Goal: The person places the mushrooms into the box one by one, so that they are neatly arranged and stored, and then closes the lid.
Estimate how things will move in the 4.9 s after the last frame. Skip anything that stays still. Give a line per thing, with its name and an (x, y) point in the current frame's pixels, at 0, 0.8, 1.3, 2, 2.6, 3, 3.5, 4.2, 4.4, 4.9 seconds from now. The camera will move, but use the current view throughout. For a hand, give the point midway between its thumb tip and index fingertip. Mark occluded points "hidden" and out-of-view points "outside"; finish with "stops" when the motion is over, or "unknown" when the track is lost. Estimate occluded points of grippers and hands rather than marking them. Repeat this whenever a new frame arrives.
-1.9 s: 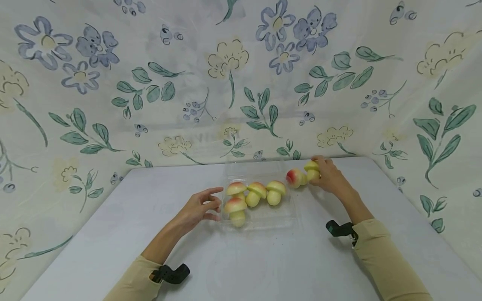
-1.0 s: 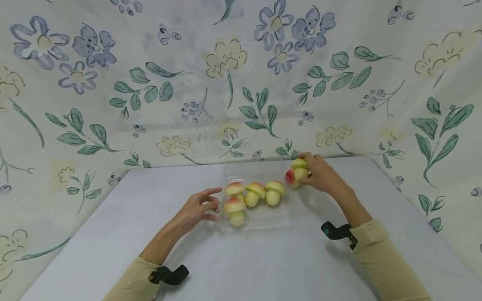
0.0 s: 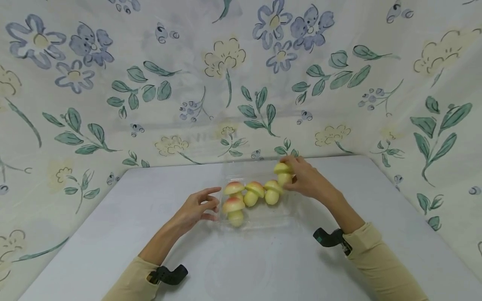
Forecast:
yellow toy mushroom: (284, 173) (272, 182) (266, 188) (258, 193) (254, 201) (254, 205) (256, 210) (260, 209) stops
right hand: (269, 174) (257, 183) (252, 188) (244, 195) (241, 199) (242, 202) (244, 204) (248, 203) (249, 200) (253, 194)

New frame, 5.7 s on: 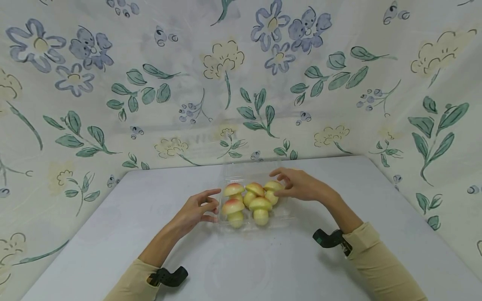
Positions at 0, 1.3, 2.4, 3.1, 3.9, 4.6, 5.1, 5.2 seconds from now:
yellow toy mushroom with red-tipped cap: hidden (293, 176) (294, 179) (301, 177) (305, 180) (305, 178) (302, 175) (301, 174)
right hand: (260, 185) (274, 177) (277, 180) (287, 177) (290, 180) (290, 177) (287, 174) (285, 173)

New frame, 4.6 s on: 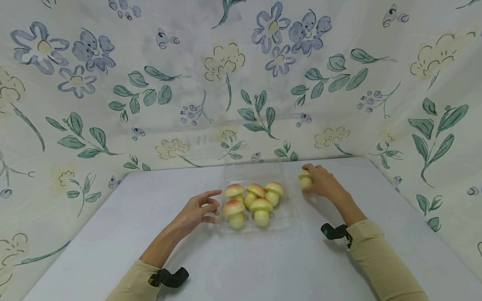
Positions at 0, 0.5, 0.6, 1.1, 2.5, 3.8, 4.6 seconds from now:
yellow toy mushroom with red-tipped cap: (305, 179) (303, 176) (302, 175) (297, 176) (277, 199) (279, 211) (272, 205)
right hand: (290, 178) (287, 175) (286, 175) (280, 175) (262, 199) (264, 202) (272, 185)

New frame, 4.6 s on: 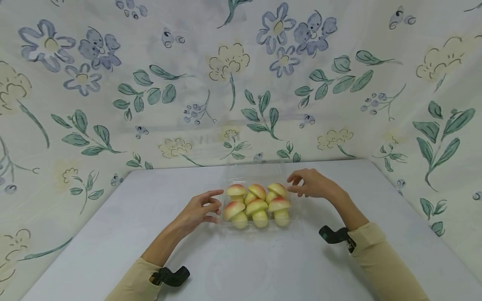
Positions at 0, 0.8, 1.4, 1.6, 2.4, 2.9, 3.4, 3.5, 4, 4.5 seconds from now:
clear plastic box with hinged lid: (258, 207) (258, 207) (258, 206) (258, 206) (258, 200) (257, 197) stops
left hand: (211, 197) (211, 197) (211, 197) (211, 197) (210, 196) (205, 191) (205, 188) (204, 188) (205, 187) (208, 195)
right hand: (275, 186) (276, 175) (273, 169) (273, 166) (273, 151) (279, 155) (279, 171) (279, 174) (279, 181) (279, 187)

